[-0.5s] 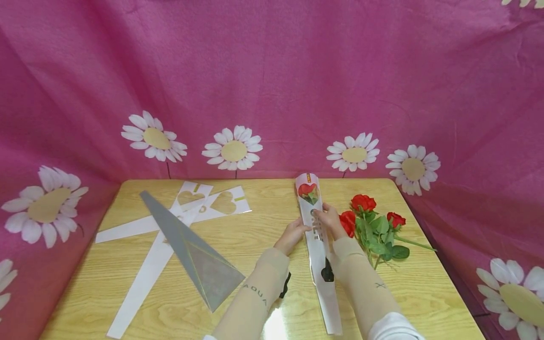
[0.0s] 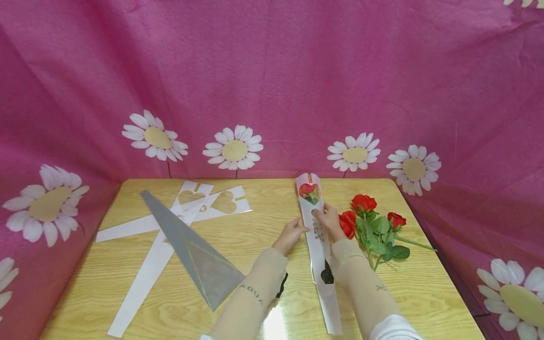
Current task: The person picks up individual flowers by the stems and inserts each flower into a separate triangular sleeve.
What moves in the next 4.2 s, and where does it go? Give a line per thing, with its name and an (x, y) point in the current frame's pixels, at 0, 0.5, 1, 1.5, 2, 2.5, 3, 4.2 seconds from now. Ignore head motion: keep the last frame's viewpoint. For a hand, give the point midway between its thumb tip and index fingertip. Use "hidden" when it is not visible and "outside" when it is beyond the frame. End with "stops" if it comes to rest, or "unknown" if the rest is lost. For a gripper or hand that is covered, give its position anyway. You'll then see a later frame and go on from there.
left hand: (308, 218) (284, 218) (247, 228) (214, 261) (203, 276) (209, 275) (206, 276) (224, 265)
right hand: (320, 203) (302, 204) (269, 229) (247, 248) (239, 258) (237, 262) (237, 262) (239, 255)

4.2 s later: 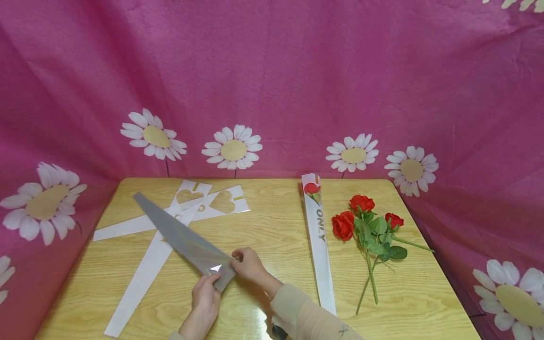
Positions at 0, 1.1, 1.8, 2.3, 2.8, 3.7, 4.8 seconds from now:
gray triangular sleeve: (187, 242) (214, 237) (223, 232) stops
left hand: (223, 264) (257, 248) (269, 243) (272, 230) (274, 231) (271, 234) (271, 235)
right hand: (237, 255) (265, 232) (285, 224) (281, 231) (276, 238) (273, 240) (281, 237)

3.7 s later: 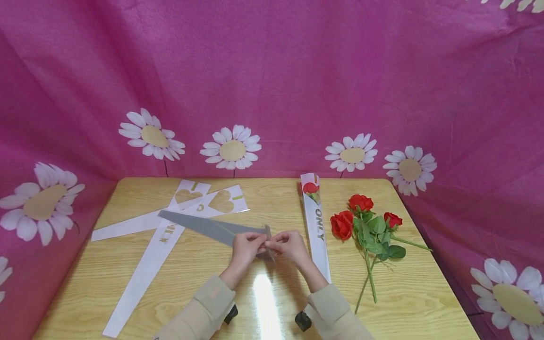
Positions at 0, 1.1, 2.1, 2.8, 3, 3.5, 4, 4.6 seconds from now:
gray triangular sleeve: (218, 231) (218, 233) (211, 245) stops
right hand: (272, 240) (280, 237) (287, 236) (322, 201) (344, 193) (366, 204) (367, 219) (365, 222)

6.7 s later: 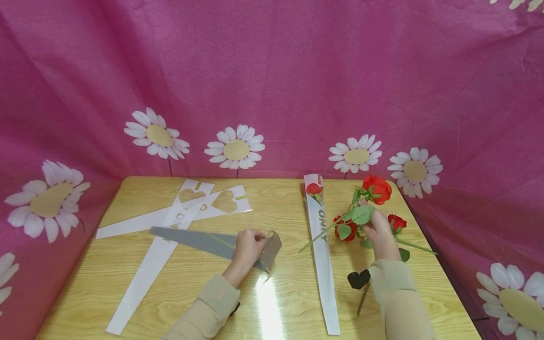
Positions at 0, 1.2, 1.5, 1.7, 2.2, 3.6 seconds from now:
gray triangular sleeve: (216, 244) (218, 244) (218, 245) (217, 244) (215, 240) (227, 240)
large red rose with stem: hidden (341, 194) (328, 201) (323, 203) (320, 209) (300, 229)
left hand: (269, 236) (271, 235) (273, 235) (274, 235) (277, 234) (285, 231)

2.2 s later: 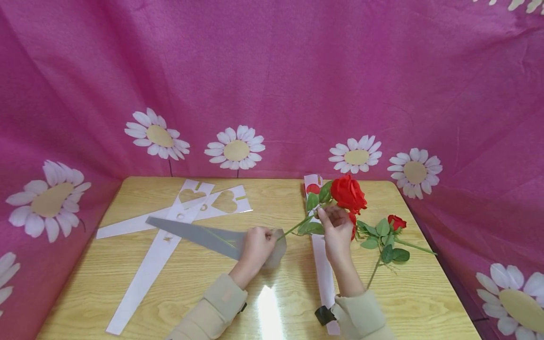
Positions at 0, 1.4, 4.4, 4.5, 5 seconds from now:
gray triangular sleeve: (215, 240) (227, 240) (229, 240) (229, 239) (239, 231)
large red rose with stem: (320, 209) (299, 228) (287, 230) (287, 227) (279, 215)
left hand: (277, 234) (285, 231) (284, 218) (282, 216) (273, 206)
right hand: (323, 207) (302, 230) (311, 227) (312, 225) (305, 211)

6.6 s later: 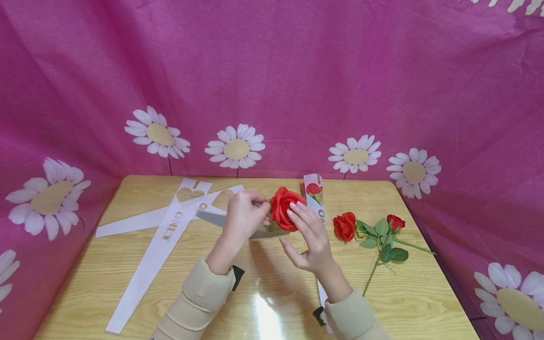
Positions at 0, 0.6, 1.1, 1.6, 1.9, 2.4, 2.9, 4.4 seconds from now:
gray triangular sleeve: (246, 224) (239, 223) (236, 220) (239, 219) (239, 219) (240, 219) (246, 219) (260, 226)
large red rose with stem: (277, 213) (282, 215) (286, 216) (289, 215) (290, 215) (290, 221) (297, 223) (285, 223)
empty white ONLY sleeve: (156, 251) (153, 252) (146, 250) (144, 249) (143, 249) (143, 249) (139, 249) (138, 250)
left hand: (274, 201) (283, 203) (289, 208) (292, 209) (294, 211) (294, 211) (301, 217) (279, 209)
right hand: (288, 225) (291, 221) (293, 221) (293, 223) (294, 223) (309, 225) (294, 230) (287, 234)

